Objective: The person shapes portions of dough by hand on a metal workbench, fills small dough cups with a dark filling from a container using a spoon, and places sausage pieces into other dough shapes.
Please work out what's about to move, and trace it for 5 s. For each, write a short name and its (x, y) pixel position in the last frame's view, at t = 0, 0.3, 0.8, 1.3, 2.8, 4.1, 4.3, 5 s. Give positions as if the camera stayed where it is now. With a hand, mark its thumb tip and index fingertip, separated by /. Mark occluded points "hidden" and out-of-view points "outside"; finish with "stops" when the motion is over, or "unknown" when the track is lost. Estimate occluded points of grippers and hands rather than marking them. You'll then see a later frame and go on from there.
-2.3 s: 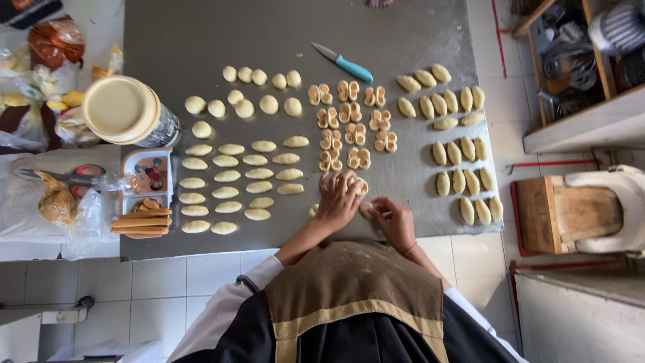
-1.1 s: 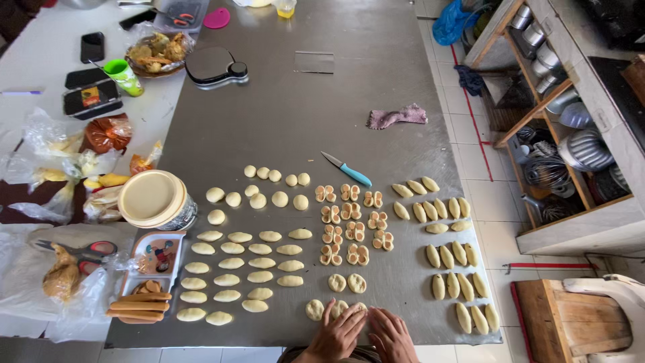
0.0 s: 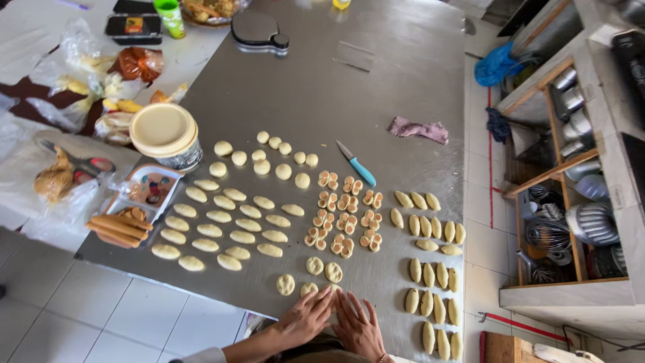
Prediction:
round dough piece: (334, 290) (334, 290) (320, 285) stops
round dough piece: (311, 159) (311, 159) (311, 159) (311, 159) (352, 262) (366, 270) (362, 263) (359, 266)
left hand: (327, 322)/(330, 299) (319, 315)/(327, 293) (295, 179)/(295, 169) (276, 140)/(279, 129) (256, 221)/(251, 236) (323, 299)/(336, 274) (324, 304)/(336, 278) (323, 298)/(338, 274)
right hand: (336, 325)/(338, 297) (334, 329)/(338, 297) (349, 271)/(355, 251) (320, 199)/(331, 183) (327, 243)/(336, 240) (363, 267)/(368, 261) (361, 263)/(372, 255) (359, 270)/(362, 262)

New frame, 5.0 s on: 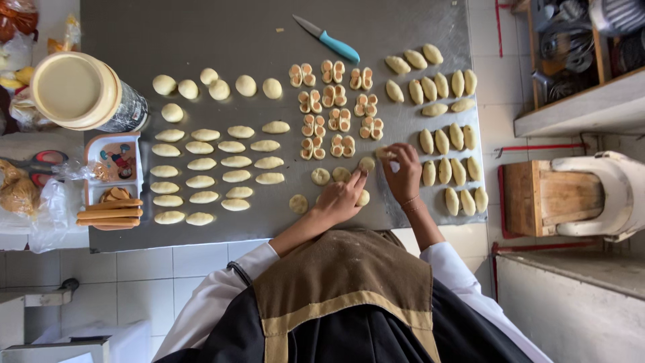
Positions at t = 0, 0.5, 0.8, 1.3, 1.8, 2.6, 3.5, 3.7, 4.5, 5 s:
round dough piece: hidden hidden hidden hidden (362, 173) (363, 144) (373, 186) stops
left hand: (357, 199)/(363, 170) (352, 192)/(361, 168) (355, 194)/(363, 171) (349, 199)/(362, 168) (366, 170)/(366, 149) (376, 151)/(379, 136) (356, 200)/(361, 188) (351, 200)/(364, 187) stops
right hand: (385, 159)/(385, 150) (368, 180)/(366, 162) (371, 183)/(371, 166) (372, 197)/(372, 174) (386, 156)/(392, 143) (415, 159)/(417, 145) (382, 182)/(383, 177) (377, 191)/(380, 186) (380, 188)/(383, 180) (371, 212)/(375, 190)

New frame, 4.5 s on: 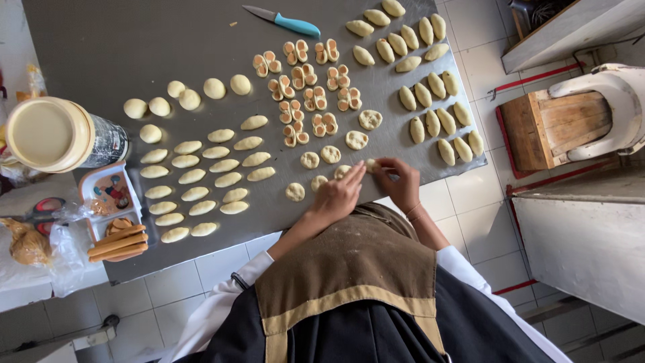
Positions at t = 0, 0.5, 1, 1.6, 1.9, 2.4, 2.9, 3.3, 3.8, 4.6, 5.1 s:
round dough piece: hidden hidden hidden hidden (345, 169) (378, 148) (383, 155) (385, 157) (388, 144) stops
round dough piece: hidden hidden hidden hidden (346, 182) (410, 157) (407, 167) (400, 170) (398, 166) (411, 175) (412, 162)
left hand: (357, 185)/(361, 167) (357, 188)/(366, 169) (353, 188)/(367, 173) (351, 181)/(357, 166) (331, 139)/(351, 144) (382, 156)/(381, 146) (391, 184)/(390, 154) (391, 182)/(392, 156) (380, 166)/(376, 142) (411, 214)/(409, 173) (385, 201)/(381, 175)
right hand: (377, 168)/(379, 160) (373, 195)/(373, 171) (379, 186)/(374, 167) (399, 151)/(388, 148) (349, 185)/(359, 165) (406, 160)/(415, 150) (406, 170)/(420, 153) (397, 169)/(403, 153) (397, 177)/(415, 155) (409, 201)/(412, 180) (420, 191)/(423, 172)

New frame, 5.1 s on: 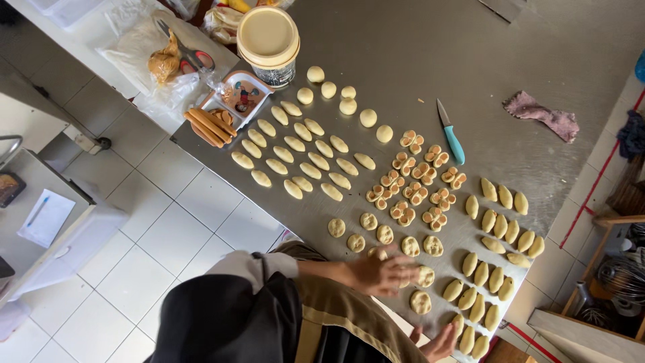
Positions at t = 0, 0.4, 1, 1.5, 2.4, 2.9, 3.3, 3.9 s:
round dough piece: (349, 93) (349, 93) (355, 79) (362, 144) (327, 160) (343, 169) (354, 173) (355, 175)
left hand: (398, 297)/(417, 279) (308, 158)/(309, 149) (308, 101)/(313, 91) (359, 143)/(364, 146) (326, 155)/(325, 153) (343, 163)/(342, 162) (354, 168)/(354, 167) (356, 168)/(357, 166)
right hand: (427, 320)/(446, 311) (382, 125)/(397, 109) (347, 85)/(354, 80) (361, 144)/(376, 129) (348, 218)/(354, 198) (377, 234)/(385, 212) (403, 253)/(408, 230) (459, 245)/(454, 260)

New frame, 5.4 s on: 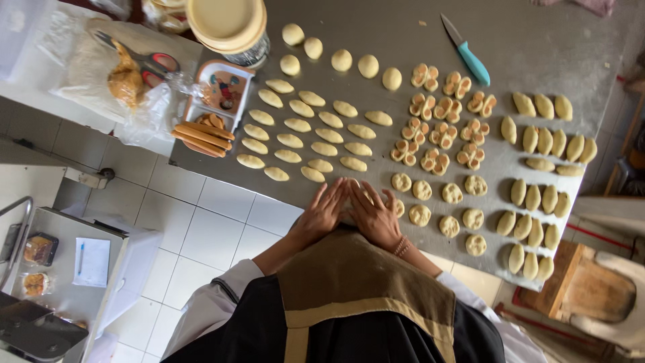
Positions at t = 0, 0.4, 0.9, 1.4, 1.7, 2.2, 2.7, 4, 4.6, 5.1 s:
round dough piece: (292, 34) (292, 34) (292, 34) (298, 39) (307, 20) (298, 13) (290, 8) hidden (270, 9) (270, 12)
round dough piece: (342, 61) (342, 61) (342, 61) (342, 61) (342, 61) (342, 61) (342, 61) (342, 61) (308, 1) (312, 15)
left hand: (346, 213)/(345, 187) (342, 225)/(333, 192) (288, 78)/(281, 56) (298, 49)/(294, 37) (310, 17)/outside (292, 27)/(293, 4) (289, 9)/outside (279, 11)/outside (285, 18)/outside (312, 36)/(304, 8)
right hand: (351, 211)/(351, 191) (352, 229)/(348, 204) (327, 91)/(332, 58) (303, 46)/(302, 41) (312, 20)/(313, 9) (313, 31)/(302, 24) (336, 12)/(329, 12) (349, 44)/(344, 29) (313, 6)/outside (311, 27)/(305, 12)

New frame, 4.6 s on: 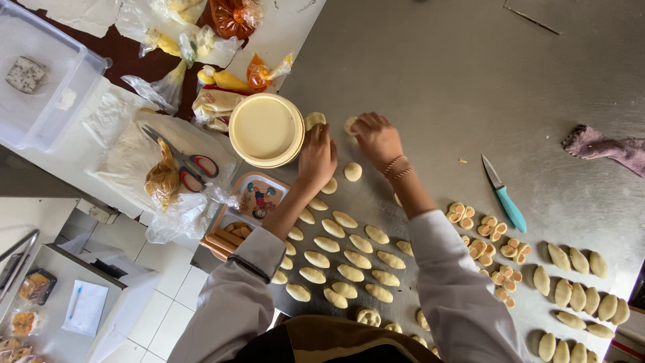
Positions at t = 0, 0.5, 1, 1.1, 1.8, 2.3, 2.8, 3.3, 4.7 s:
cream container lid: (266, 129) (266, 129) (266, 129) (266, 129) (266, 129) (266, 129) (266, 123) (194, 142) (210, 154)
round dough piece: (353, 126) (353, 129) (340, 133) stops
round dough piece: hidden hidden (409, 196) (411, 202) (376, 157) (369, 151) stops
left hand: (331, 143)/(326, 126) (351, 156)/(348, 129) (342, 137)/(341, 134) (340, 135)/(337, 116) (377, 171)/(377, 144) (367, 162)/(360, 131) (294, 149)/(242, 86) (218, 155)/(143, 123) (221, 171)/(179, 132)
right hand: (360, 139)/(360, 133) (354, 154)/(350, 138) (407, 195)/(404, 188) (406, 201)/(405, 191) (389, 165)/(379, 148) (417, 143)/(406, 132) (332, 129)/(333, 112) (246, 150)/(259, 147) (332, 122)/(322, 118)

